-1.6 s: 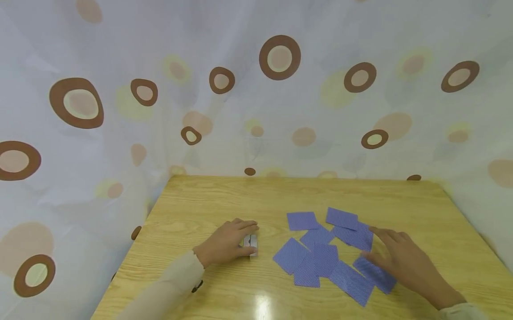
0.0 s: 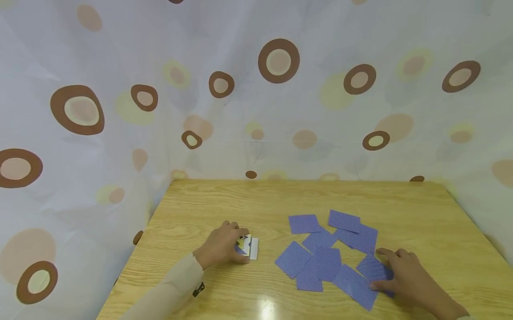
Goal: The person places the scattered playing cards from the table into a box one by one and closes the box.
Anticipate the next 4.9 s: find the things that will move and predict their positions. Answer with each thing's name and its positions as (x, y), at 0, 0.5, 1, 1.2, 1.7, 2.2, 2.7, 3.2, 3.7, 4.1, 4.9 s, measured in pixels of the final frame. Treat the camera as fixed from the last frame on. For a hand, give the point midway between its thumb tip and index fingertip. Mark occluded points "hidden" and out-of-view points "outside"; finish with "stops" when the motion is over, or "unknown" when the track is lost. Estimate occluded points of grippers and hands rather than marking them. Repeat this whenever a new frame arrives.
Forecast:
blue-backed playing card: (376, 273) (376, 271) (377, 271) (380, 272) (375, 257) (368, 250) (359, 249) (351, 247) (342, 246) (333, 244) (322, 245)
blue-backed playing card: (356, 288) (359, 288) (359, 289) (369, 296) stops
right hand: (373, 264) (375, 264) (378, 265) (382, 268) (377, 256) (371, 249) (361, 248) (354, 246) (346, 243) (336, 242) (325, 241)

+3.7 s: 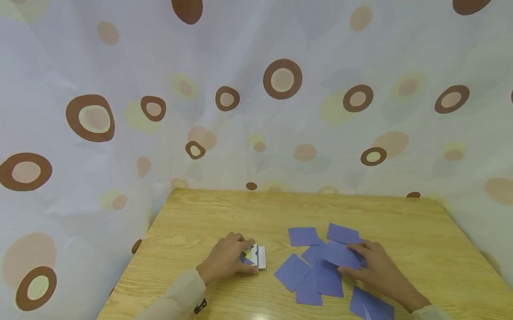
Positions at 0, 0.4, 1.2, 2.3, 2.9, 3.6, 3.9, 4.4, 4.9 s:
blue-backed playing card: (341, 257) (333, 256) (321, 255) (307, 254) (301, 252) (291, 254) (287, 257) (283, 260) (280, 262)
left hand: (263, 254) (263, 254) (265, 255) (268, 257) (268, 257) (270, 258) stops
right hand: (345, 254) (335, 254) (325, 252) (311, 253) (305, 251) (296, 252) (292, 254) (288, 258) (285, 258)

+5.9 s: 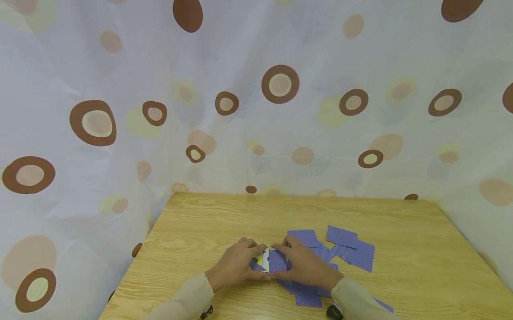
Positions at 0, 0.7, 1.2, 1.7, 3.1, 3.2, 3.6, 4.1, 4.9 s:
right hand: (276, 257) (283, 258) (282, 262) (307, 246) (345, 236) stops

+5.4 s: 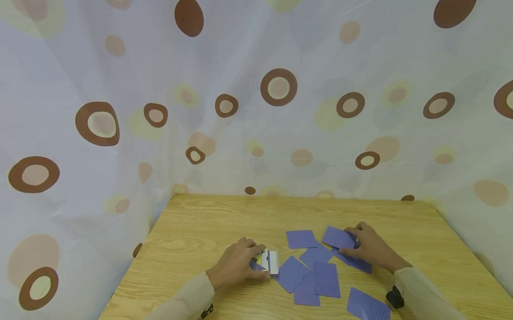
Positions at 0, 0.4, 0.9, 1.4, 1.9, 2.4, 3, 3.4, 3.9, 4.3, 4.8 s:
blue-backed playing card: (339, 238) (335, 240) (330, 242) (325, 244) (321, 246) (318, 248) (313, 251) (309, 251) (305, 252) (302, 254) (299, 255)
right hand: (343, 237) (339, 239) (335, 240) (331, 242) (326, 244) (323, 245) (318, 248) (315, 249) (311, 250) (308, 251) (305, 252)

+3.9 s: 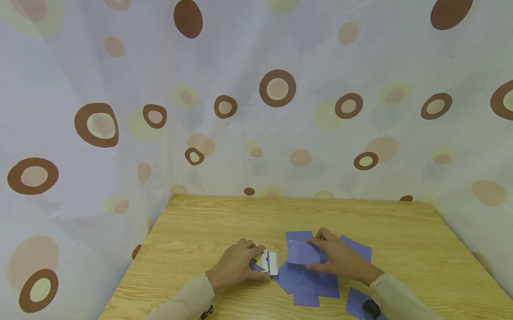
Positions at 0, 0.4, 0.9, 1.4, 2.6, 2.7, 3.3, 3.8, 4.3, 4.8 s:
blue-backed playing card: (305, 252) (301, 254) (299, 255) (292, 258) (285, 260) (285, 260) (282, 261) (279, 264) (275, 264) (273, 263)
right hand: (310, 250) (307, 251) (304, 252) (299, 256) (292, 256) (291, 256) (289, 257) (283, 258) stops

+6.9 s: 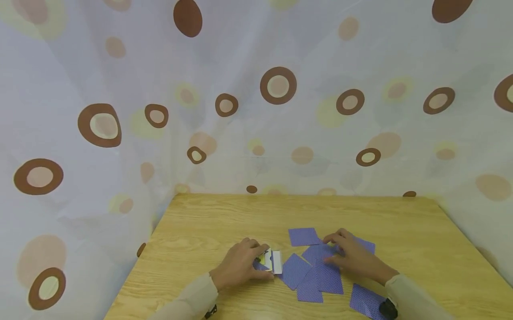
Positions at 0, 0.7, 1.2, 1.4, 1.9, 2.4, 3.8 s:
blue-backed playing card: (366, 249) (366, 249) (364, 256) (364, 257) (365, 259) (364, 256) (361, 258)
right hand: (326, 248) (354, 244) (359, 245) (361, 243) (367, 255) stops

